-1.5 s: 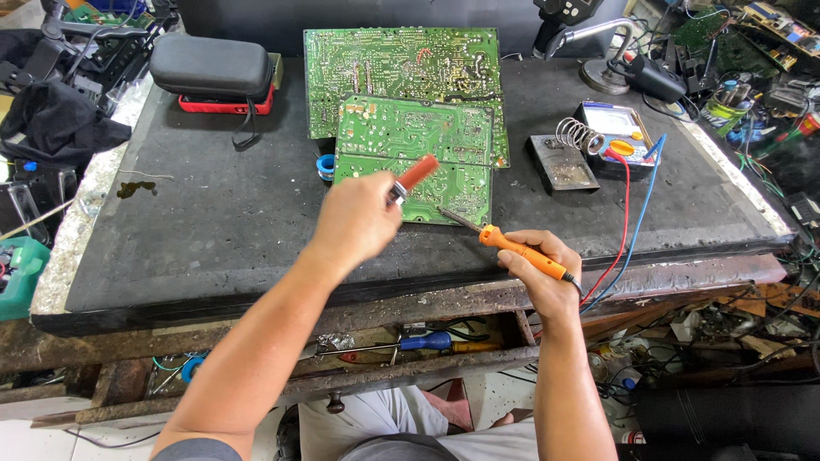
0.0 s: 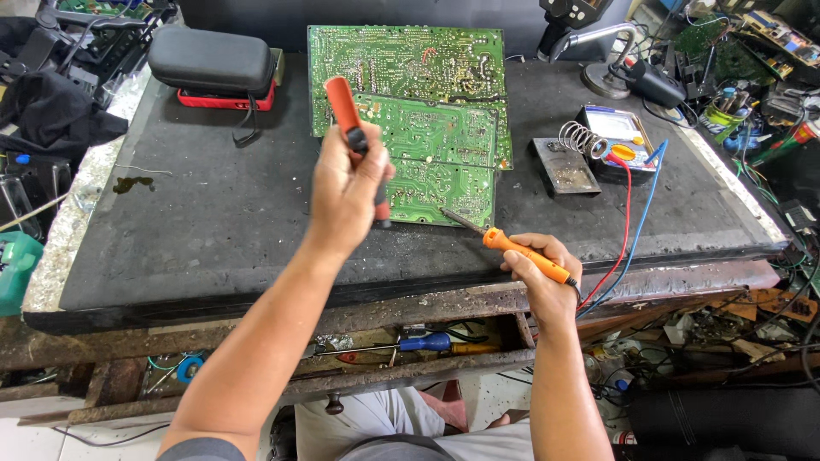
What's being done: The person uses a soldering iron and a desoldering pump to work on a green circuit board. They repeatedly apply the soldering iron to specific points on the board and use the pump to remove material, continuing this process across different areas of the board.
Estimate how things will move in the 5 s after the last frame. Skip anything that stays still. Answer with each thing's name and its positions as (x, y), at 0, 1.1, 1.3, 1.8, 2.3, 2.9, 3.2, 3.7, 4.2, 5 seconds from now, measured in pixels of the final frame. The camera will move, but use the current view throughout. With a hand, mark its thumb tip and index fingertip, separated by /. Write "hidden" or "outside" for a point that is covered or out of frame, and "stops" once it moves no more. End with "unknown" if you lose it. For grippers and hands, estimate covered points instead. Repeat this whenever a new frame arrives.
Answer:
orange soldering iron: (519, 252) (520, 249) (517, 251) (519, 251) (519, 249) (521, 248) (535, 246) (518, 250) (519, 248) (523, 240)
red and black desoldering pump: (361, 151) (407, 176) (405, 167) (409, 165) (408, 165) (430, 181) (408, 199) (392, 245) (394, 232) (398, 233)
left hand: (381, 141)/(381, 141) (423, 173)/(428, 176) (421, 167)/(423, 159) (425, 162)/(425, 153) (422, 162)/(425, 152) (446, 183)/(450, 181) (436, 213)/(441, 216) (390, 219)/(409, 221) (406, 214)/(406, 204) (410, 219)/(411, 205)
right hand: (509, 251)/(517, 238) (510, 249)/(518, 236) (505, 253)/(515, 239) (505, 250)/(514, 236) (507, 249)/(515, 237) (513, 247)/(519, 237) (539, 249)/(539, 235) (510, 248)/(523, 237) (507, 245)/(520, 236) (509, 241)/(519, 228)

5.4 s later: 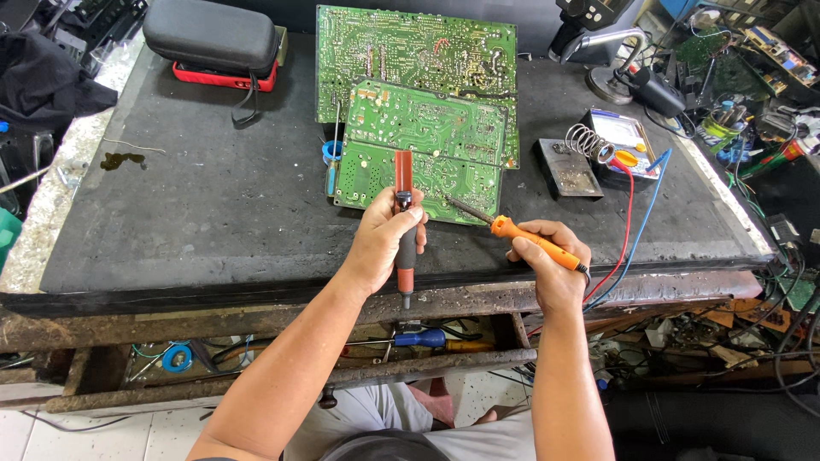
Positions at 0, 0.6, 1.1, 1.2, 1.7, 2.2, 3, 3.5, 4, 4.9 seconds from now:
orange soldering iron: (528, 239) (527, 238) (526, 242) (525, 242) (521, 245) (520, 246) (527, 251) (507, 255) (453, 263) (444, 258)
red and black desoldering pump: (405, 227) (406, 227) (423, 221) (425, 204) (437, 136) (438, 142) (416, 260) (408, 186) (457, 123) (473, 125)
left hand: (420, 212)/(422, 198) (423, 213)/(423, 200) (442, 218)/(447, 194) (443, 199)/(447, 178) (456, 139)/(455, 126) (454, 142)/(454, 131) (416, 225)/(435, 264) (426, 184)/(434, 173) (475, 126)/(477, 113) (493, 129)/(496, 114)
right hand: (517, 241)/(527, 226) (518, 234)/(527, 226) (516, 238)/(525, 228) (515, 238)/(525, 229) (510, 242)/(521, 232) (508, 243)/(520, 233) (515, 249)/(527, 237) (494, 257)/(509, 245) (439, 267)/(449, 253) (417, 268)/(447, 252)

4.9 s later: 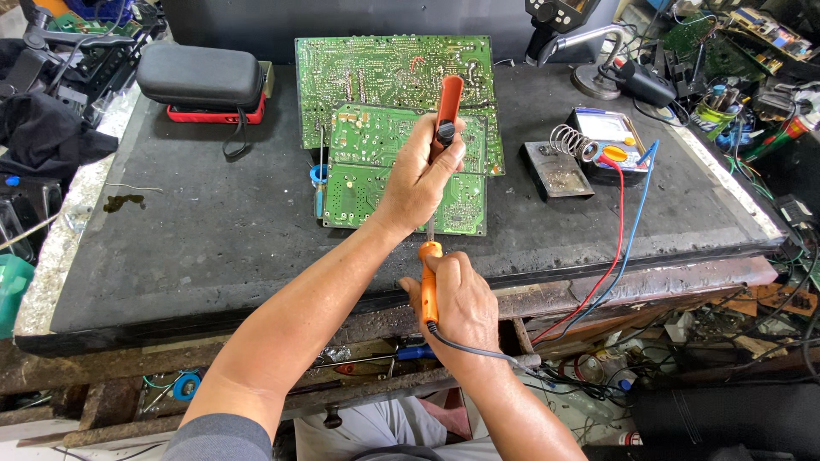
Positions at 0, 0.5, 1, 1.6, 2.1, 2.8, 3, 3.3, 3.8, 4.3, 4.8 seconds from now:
orange soldering iron: (429, 271) (487, 315) (520, 257) (507, 259) (500, 271) (499, 270) (500, 271) (529, 263) (508, 252) (505, 230) (506, 232)
red and black desoldering pump: (442, 141) (418, 183) (377, 263) (371, 241) (367, 213) (395, 177) (410, 180) (375, 209) (347, 270) (339, 241) (344, 238)
left hand: (461, 143)/(464, 128) (438, 200)/(445, 190) (370, 233)/(394, 252) (367, 214)/(378, 211) (381, 205)/(375, 193) (413, 176)/(412, 167) (426, 188)/(431, 186) (392, 208)/(397, 207) (341, 249)/(356, 249) (342, 230)/(347, 217) (347, 232)/(355, 220)
right hand: (404, 284)/(431, 266) (459, 326)/(481, 298) (511, 251)/(519, 243) (496, 256)/(508, 247) (487, 272)/(502, 257) (489, 272)/(503, 258) (489, 273)/(505, 260) (510, 267)/(529, 250) (496, 255)/(511, 240) (498, 230)/(505, 224) (501, 233)/(505, 228)

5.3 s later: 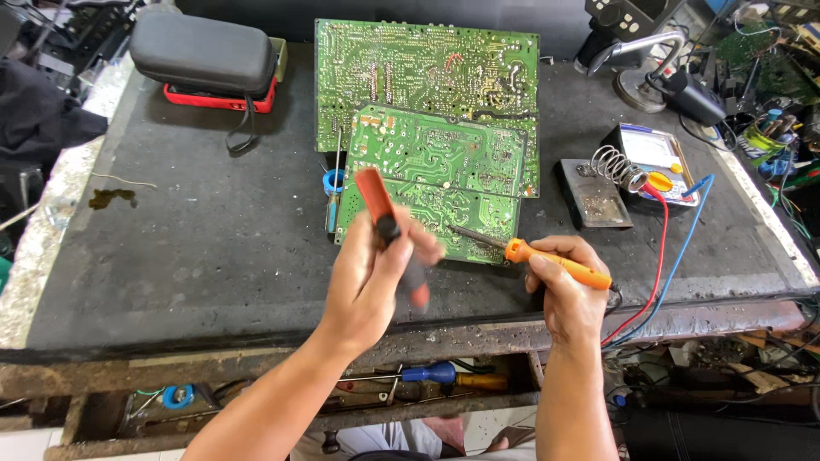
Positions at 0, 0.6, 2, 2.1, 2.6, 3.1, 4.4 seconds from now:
orange soldering iron: (545, 261) (554, 242) (561, 250) (554, 250) (548, 246) stops
red and black desoldering pump: (395, 241) (425, 198) (399, 246) (396, 255) (411, 202) (432, 183) (426, 193)
left hand: (404, 242)/(420, 217) (447, 204)/(448, 185) (384, 248)/(425, 277) (359, 237)/(419, 289) (432, 205)/(435, 190) (455, 190)/(455, 171) (447, 197)/(448, 187)
right hand: (538, 261)/(540, 248) (536, 238)/(540, 231) (545, 242)/(552, 234) (539, 241)/(545, 234) (532, 237)/(538, 231) (532, 239)/(538, 233) (527, 246)/(536, 232)

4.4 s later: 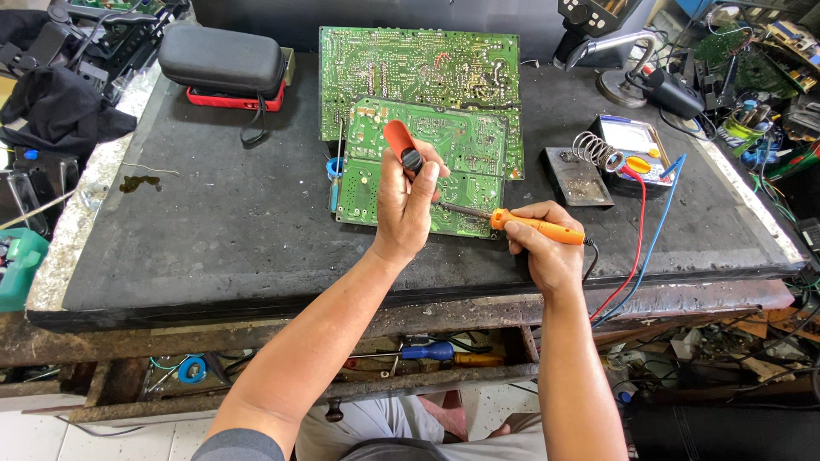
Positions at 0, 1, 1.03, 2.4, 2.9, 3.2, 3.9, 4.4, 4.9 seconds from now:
orange soldering iron: (525, 227) (529, 229) (527, 229) (526, 228) (527, 222) (526, 221) (546, 236) (524, 233) (511, 228)
red and black desoldering pump: (413, 164) (389, 193) (387, 197) (419, 147) (418, 148) (418, 150) (454, 217) (379, 225) (333, 187)
left hand: (430, 166)/(432, 159) (356, 186)/(415, 228) (361, 184)/(416, 228) (438, 152)/(438, 136) (436, 153)/(436, 138) (436, 154)/(436, 139) (470, 220)/(482, 199) (377, 209)/(396, 227) (340, 173)/(340, 168)
right hand: (510, 223)/(518, 211) (514, 218)/(523, 216) (514, 219)/(522, 216) (512, 220)/(519, 215) (514, 213)/(518, 209) (512, 215)/(518, 208) (535, 225)/(542, 222) (510, 225)/(519, 220) (498, 219)/(505, 214)

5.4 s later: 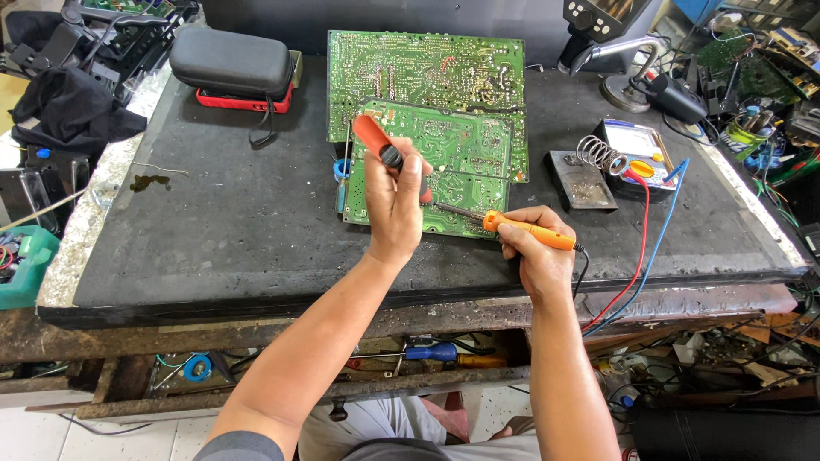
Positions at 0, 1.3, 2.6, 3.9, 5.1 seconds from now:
orange soldering iron: (518, 229) (502, 230) (506, 208) (500, 249) (448, 272)
red and black desoldering pump: (395, 161) (361, 204) (377, 161) (340, 197) (353, 224)
left hand: (411, 158)/(412, 153) (370, 200)/(379, 194) (394, 163)/(394, 151) (338, 182)/(361, 175) (348, 197)/(365, 204)
right hand: (503, 225)/(511, 215) (486, 221)/(496, 215) (490, 208)/(496, 195) (476, 243)/(491, 233) (439, 261)/(450, 262)

